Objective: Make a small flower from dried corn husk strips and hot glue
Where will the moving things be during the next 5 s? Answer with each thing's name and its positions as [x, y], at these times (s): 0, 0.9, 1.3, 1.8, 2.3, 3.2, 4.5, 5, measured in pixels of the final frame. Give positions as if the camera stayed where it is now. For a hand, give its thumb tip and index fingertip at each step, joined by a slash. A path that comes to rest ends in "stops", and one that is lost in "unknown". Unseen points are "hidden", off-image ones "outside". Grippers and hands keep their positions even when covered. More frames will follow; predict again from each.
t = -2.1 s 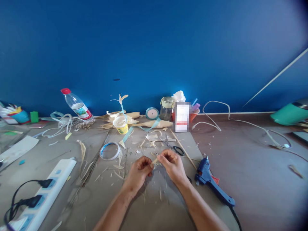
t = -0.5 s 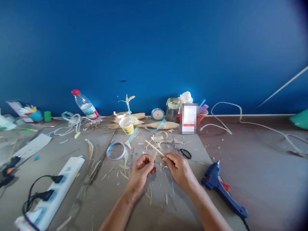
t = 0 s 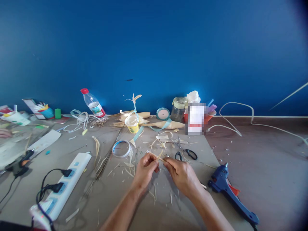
narrow corn husk strip: [160, 155] [161, 163] [162, 163] [150, 156] [161, 157] [154, 143] stops
long wooden skewer: [173, 166] [182, 171] [185, 173] [201, 167] [192, 174] [212, 164] [204, 160] [204, 160]
wide corn husk piece: [163, 145] [163, 145] [163, 145] [163, 145] [163, 145] [163, 145] [163, 145] [152, 153]
left hand: [159, 160]/[157, 164] [167, 166]/[163, 171] [166, 167]/[163, 171] [157, 161]/[155, 163] [162, 162]/[159, 166] [148, 156]/[152, 152] [139, 152]/[140, 147] [146, 152]/[148, 146]
right hand: [166, 164]/[164, 167] [167, 163]/[177, 175] [169, 163]/[177, 174] [184, 158]/[188, 170] [169, 161]/[168, 162] [188, 149]/[194, 142] [174, 154]/[174, 147] [175, 153]/[174, 146]

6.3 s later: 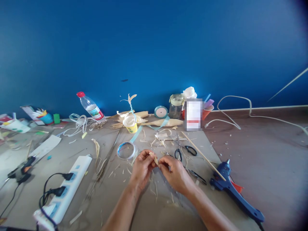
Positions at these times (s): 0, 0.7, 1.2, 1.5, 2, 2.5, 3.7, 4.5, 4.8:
wide corn husk piece: [155, 160] [154, 160] [154, 155] [155, 157] [152, 153] [150, 153] [146, 150] stops
black-handled scissors: [181, 147] [181, 147] [179, 148] [182, 144] [167, 154] [163, 159] [155, 166] [154, 166] [153, 166]
left hand: [154, 154]/[152, 155] [156, 154]/[156, 157] [155, 154]/[155, 152] [157, 154]/[155, 150] [152, 152]/[151, 149] [151, 152]/[148, 149] [147, 151]/[144, 148] stops
right hand: [162, 165]/[160, 169] [181, 152]/[184, 145] [180, 153]/[184, 145] [185, 148]/[184, 142] [172, 164]/[166, 150] [164, 165]/[160, 156] [163, 174]/[157, 169] [161, 173]/[157, 170] [161, 173]/[157, 171]

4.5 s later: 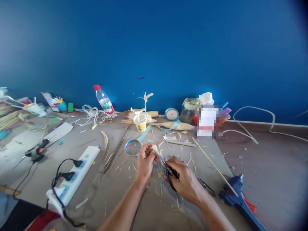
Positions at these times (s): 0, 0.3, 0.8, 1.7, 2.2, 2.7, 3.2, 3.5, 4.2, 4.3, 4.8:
black-handled scissors: [166, 167] [166, 166] [166, 166] [171, 164] [166, 165] [166, 165] [166, 166] [166, 165] [166, 166] [166, 165] [173, 163]
right hand: [169, 175]/[165, 172] [168, 175]/[165, 173] [168, 175]/[165, 173] [170, 171]/[168, 167] [168, 175]/[164, 170] [168, 175]/[164, 170] [169, 175]/[164, 171] [168, 175]/[163, 169] [169, 174]/[165, 172] [169, 174]/[166, 172] [172, 167]/[169, 164]

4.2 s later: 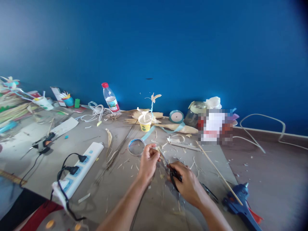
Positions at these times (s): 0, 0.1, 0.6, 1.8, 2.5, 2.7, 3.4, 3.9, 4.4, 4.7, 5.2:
black-handled scissors: [169, 167] [170, 167] [177, 165] [172, 166] [172, 167] [172, 167] [172, 167] [172, 166] [172, 167] [172, 165] [188, 159]
right hand: [172, 176]/[168, 173] [172, 176]/[169, 174] [175, 169]/[172, 166] [173, 176]/[168, 168] [172, 176]/[168, 169] [173, 175]/[168, 169] [172, 177]/[168, 169] [172, 176]/[167, 169] [172, 175]/[168, 171] [174, 173]/[169, 169] [187, 164]/[187, 151]

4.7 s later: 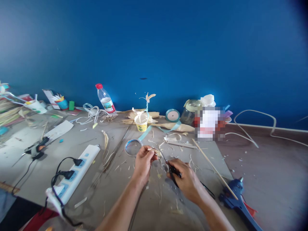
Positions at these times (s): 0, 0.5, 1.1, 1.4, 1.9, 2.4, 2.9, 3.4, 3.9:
wide corn husk piece: [156, 152] [157, 152] [161, 153] [163, 152] [168, 156] [171, 162] [174, 168] [176, 168] [174, 162]
black-handled scissors: [168, 165] [184, 157] [191, 155] [191, 153] [195, 152] stops
left hand: [155, 150]/[151, 151] [156, 151]/[152, 152] [157, 150]/[155, 152] [159, 152]/[157, 152] [166, 157]/[163, 157] [171, 162]/[169, 165] [170, 167]/[171, 170] [172, 168]/[171, 172] [172, 163]/[167, 167]
right hand: [170, 172]/[166, 168] [184, 163]/[184, 150] [190, 161]/[184, 151] [189, 161]/[184, 152] [173, 161]/[169, 156] [175, 161]/[173, 163] [180, 168]/[178, 170] [181, 170]/[181, 172] [205, 157]/[195, 159]

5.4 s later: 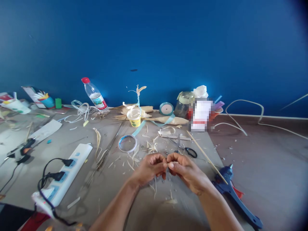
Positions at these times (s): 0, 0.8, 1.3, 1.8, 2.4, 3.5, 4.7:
wide corn husk piece: [167, 165] [168, 168] [170, 164] [170, 164] [168, 167] [167, 156] [150, 148]
left hand: [168, 164]/[164, 168] [170, 168]/[165, 171] [167, 164]/[164, 167] [169, 164]/[165, 167] [171, 167]/[165, 170] [162, 158]/[158, 162] [148, 145]/[148, 149]
right hand: [169, 163]/[169, 164] [169, 168]/[174, 170] [183, 157]/[176, 159] [172, 158]/[175, 164] [167, 168]/[172, 169] [199, 157]/[199, 164] [171, 165]/[169, 169]

